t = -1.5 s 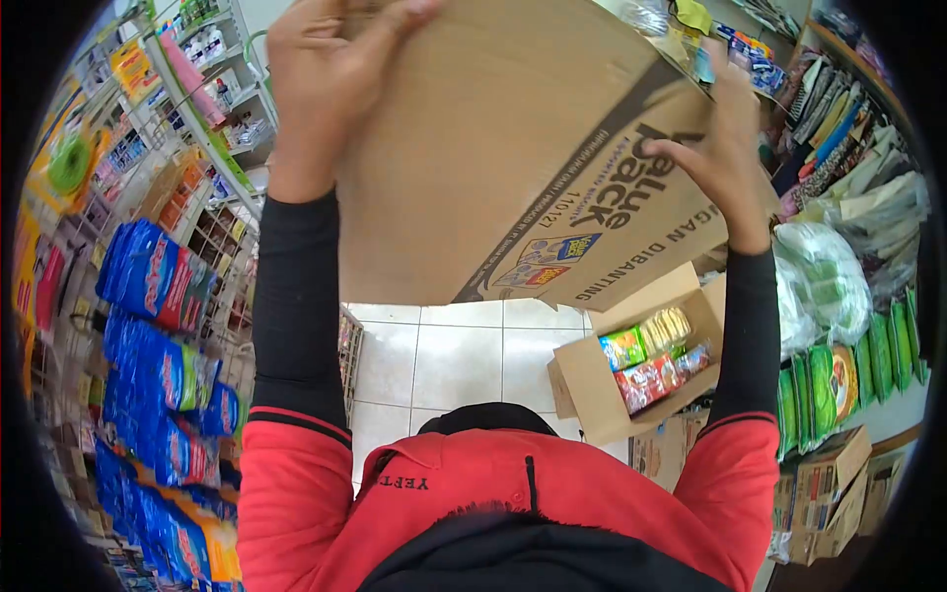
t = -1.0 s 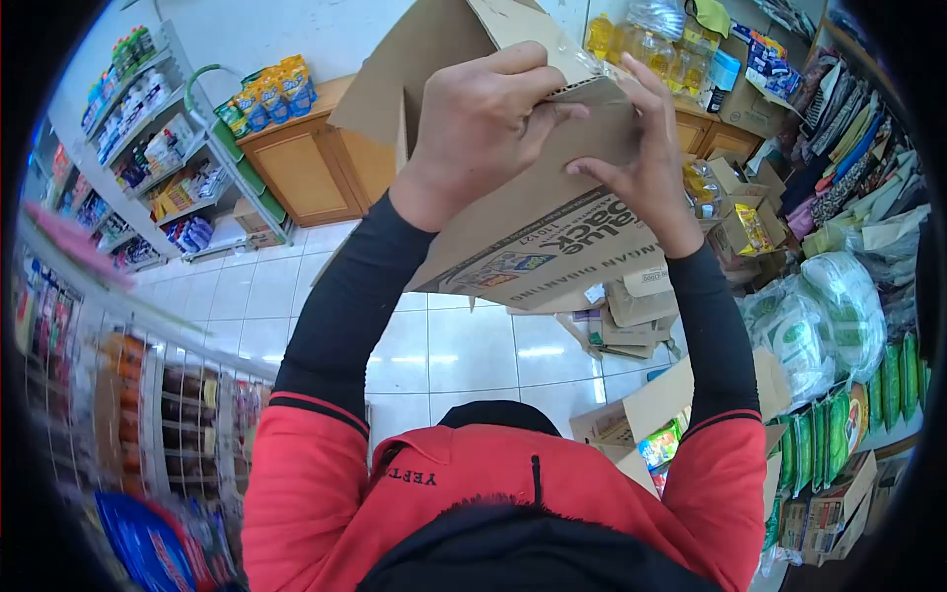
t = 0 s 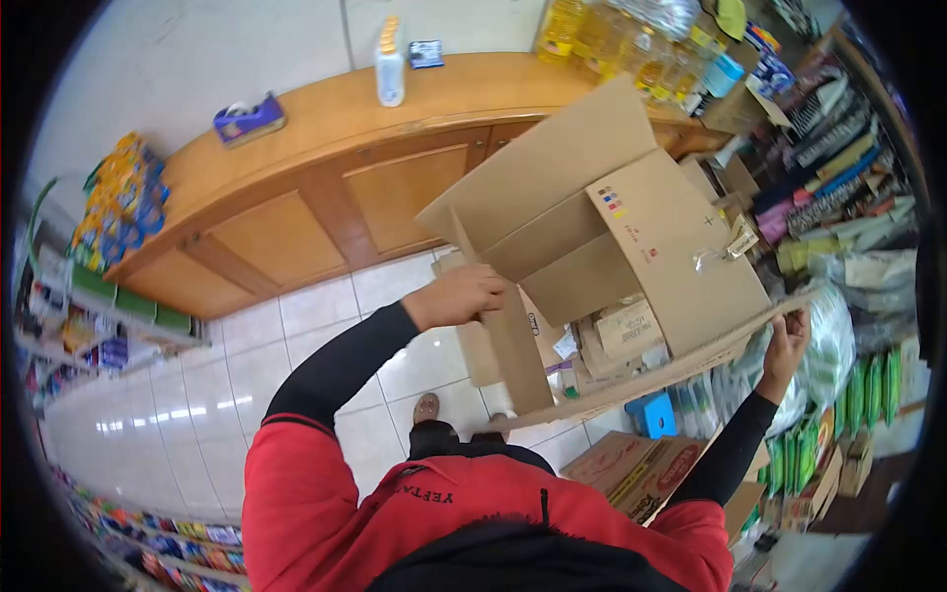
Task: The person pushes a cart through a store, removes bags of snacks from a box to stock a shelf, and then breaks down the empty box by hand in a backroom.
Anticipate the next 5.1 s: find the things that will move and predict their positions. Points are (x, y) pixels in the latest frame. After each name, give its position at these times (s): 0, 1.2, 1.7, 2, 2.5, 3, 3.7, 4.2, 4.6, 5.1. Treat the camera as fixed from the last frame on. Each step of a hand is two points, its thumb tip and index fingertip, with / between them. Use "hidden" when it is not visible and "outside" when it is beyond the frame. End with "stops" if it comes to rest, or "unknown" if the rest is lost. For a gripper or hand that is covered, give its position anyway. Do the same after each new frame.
Value Pack cardboard box: (607, 266) (424, 250) (461, 274) (467, 310) (546, 290) (532, 261) (438, 352) (438, 383) (455, 340) (539, 270)
left hand: (479, 319)/(491, 307) (433, 125)/(434, 114) (338, 155)/(346, 149) (401, 177)/(416, 164) (572, 207)/(560, 205) (454, 216)/(460, 214) (339, 415)/(327, 404) (348, 450)/(344, 442) (434, 365)/(438, 347) (473, 323)/(489, 312)
right hand: (777, 315)/(784, 307) (476, 352)/(453, 334) (592, 372)/(591, 367) (616, 335)/(615, 325) (665, 208)/(691, 204) (597, 365)/(582, 345) (586, 395)/(592, 372) (545, 435)/(542, 429) (547, 395)/(545, 381) (645, 276)/(640, 267)

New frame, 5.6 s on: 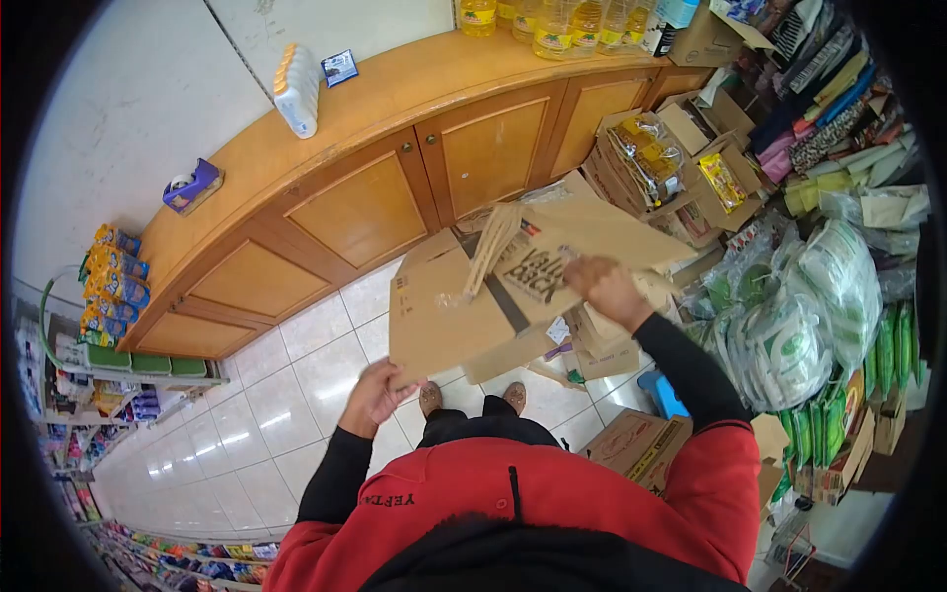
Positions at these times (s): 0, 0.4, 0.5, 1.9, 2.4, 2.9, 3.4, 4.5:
Value Pack cardboard box: (518, 274) (517, 312) (514, 292) stops
You-C1000 Mango cardboard box: (632, 282) (632, 282) (632, 282) (632, 282) (632, 282) (632, 282) (632, 282) (659, 284)
left hand: (397, 365)/(409, 355) (381, 449)/(373, 449) (371, 456)/(365, 456) (184, 223)/(175, 219) (216, 167)/(189, 174) (226, 168)/(198, 182) (298, 128)/(271, 118) (490, 104)/(500, 74)
right hand: (582, 288)/(573, 275) (563, 389)/(556, 373) (564, 394)/(557, 379) (500, 318)/(509, 310) (512, 332)/(522, 325) (520, 399)/(532, 397) (523, 420)/(533, 421) (668, 287)/(670, 285)

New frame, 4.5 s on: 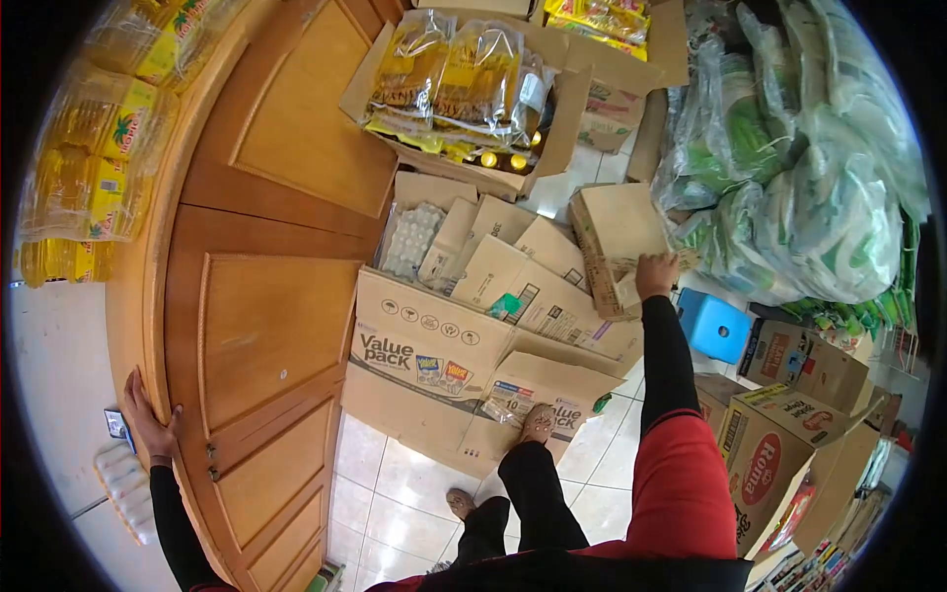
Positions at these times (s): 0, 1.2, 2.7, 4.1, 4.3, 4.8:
You-C1000 Mango cardboard box: (621, 244) (439, 564) outside hidden hidden outside
left hand: (175, 406)/(135, 368) outside unknown
right hand: (642, 267)/(643, 258) outside unknown

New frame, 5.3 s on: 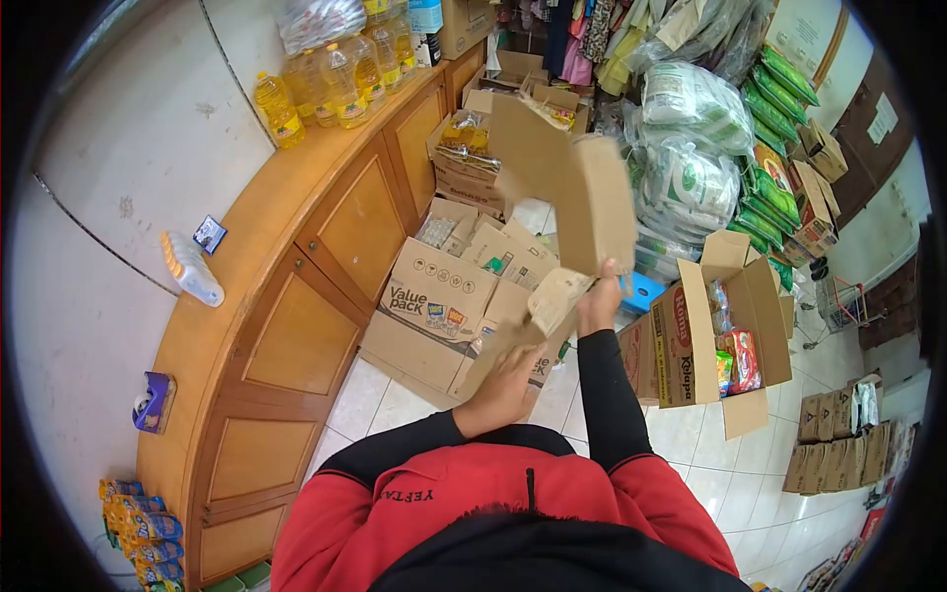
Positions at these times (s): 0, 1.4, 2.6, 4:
You-C1000 Mango cardboard box: (555, 252) (471, 385) (445, 293) (483, 332)
left hand: (536, 386)/(535, 351) (449, 393)/(451, 392) (437, 351)/(436, 337) (492, 370)/(496, 359)
right hand: (610, 257)/(598, 254) (515, 392)/(503, 383) (508, 297)/(488, 294) (547, 283)/(538, 267)

